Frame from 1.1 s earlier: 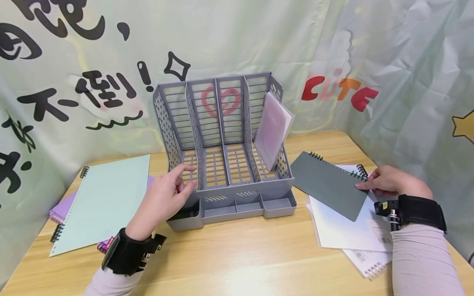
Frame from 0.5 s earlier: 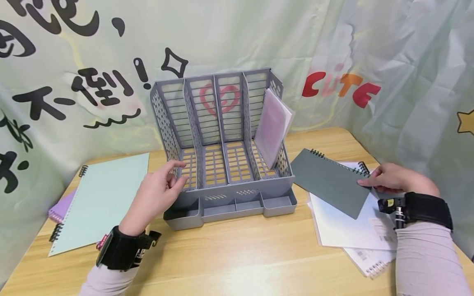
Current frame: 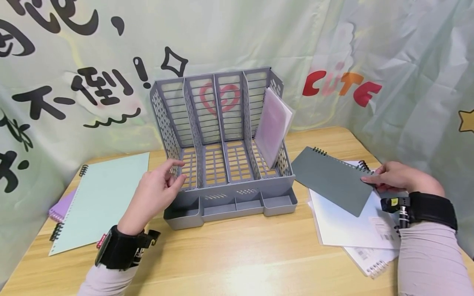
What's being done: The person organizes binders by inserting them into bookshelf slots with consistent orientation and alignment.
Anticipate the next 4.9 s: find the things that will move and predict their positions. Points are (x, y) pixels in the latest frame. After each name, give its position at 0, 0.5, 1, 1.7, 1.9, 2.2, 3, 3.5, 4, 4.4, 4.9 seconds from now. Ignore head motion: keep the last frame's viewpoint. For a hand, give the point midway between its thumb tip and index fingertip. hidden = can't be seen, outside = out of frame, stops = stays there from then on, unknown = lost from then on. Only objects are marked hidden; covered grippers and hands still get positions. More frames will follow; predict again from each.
dark green spiral notebook: (334, 180) (335, 179) (336, 174) (338, 167) (338, 165) (334, 164) (348, 153) (351, 151) (344, 152) (332, 155) (316, 162)
right hand: (376, 183) (377, 178) (379, 172) (385, 168) (383, 165) (376, 166) (391, 140) (393, 130) (378, 127) (364, 131) (336, 137)

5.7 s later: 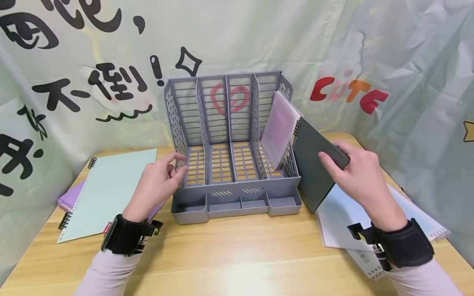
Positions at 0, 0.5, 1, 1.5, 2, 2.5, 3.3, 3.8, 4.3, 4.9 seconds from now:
dark green spiral notebook: (317, 164) (317, 163) (318, 163) (319, 164) (325, 160) (339, 151) (353, 140) (353, 136) (334, 125) (299, 118)
left hand: (190, 165) (184, 155) (176, 135) (178, 133) (179, 135) (179, 137) (179, 140) stops
right hand: (328, 155) (333, 175) (338, 179) (338, 178) (347, 173) (351, 157) (364, 142) (367, 146) (345, 134) (324, 140)

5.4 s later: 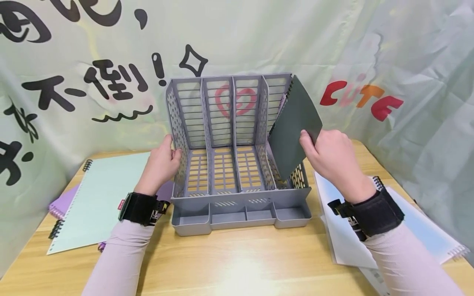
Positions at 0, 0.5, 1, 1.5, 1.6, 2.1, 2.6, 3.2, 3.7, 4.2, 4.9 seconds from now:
dark green spiral notebook: (294, 128) (285, 131) (279, 132) (276, 134) (276, 134) (276, 135) (278, 135) (281, 134) (281, 134) (282, 136) (285, 134)
right hand: (318, 145) (305, 143) (296, 142) (290, 141) (290, 141) (289, 136) (290, 136) (289, 147) (289, 158) (294, 153) (296, 151)

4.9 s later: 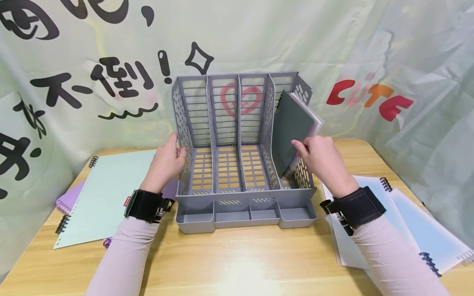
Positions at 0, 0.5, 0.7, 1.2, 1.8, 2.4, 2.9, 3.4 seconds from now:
right hand: (301, 150) (302, 153) (303, 153) (305, 155) (312, 160) (323, 168) (341, 179) (362, 191)

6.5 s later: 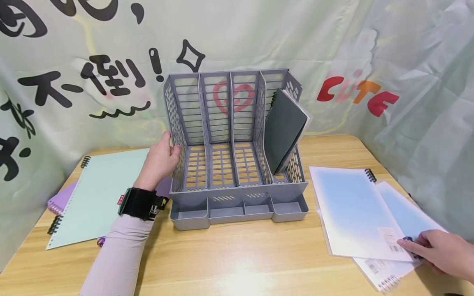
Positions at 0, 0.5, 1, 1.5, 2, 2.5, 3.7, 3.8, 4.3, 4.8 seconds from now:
blue-white gradient notebook with black rings: hidden hidden hidden (354, 198) (353, 195) (353, 190) (349, 177) (349, 175) (348, 170) (347, 166)

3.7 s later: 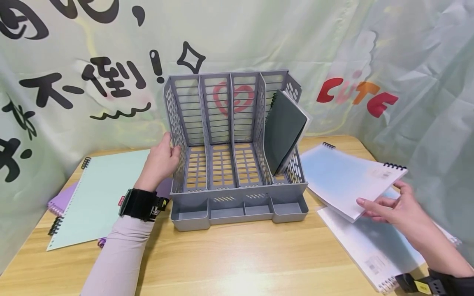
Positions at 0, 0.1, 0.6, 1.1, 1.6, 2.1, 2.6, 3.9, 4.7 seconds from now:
blue-white gradient notebook with black rings: (349, 178) (349, 176) (347, 171) (347, 167) (347, 163) (345, 161) (345, 159) (357, 150) (373, 147)
right hand: (382, 190) (380, 189) (370, 183) (370, 177) (359, 174) (348, 172) (340, 184) (375, 169) (406, 166)

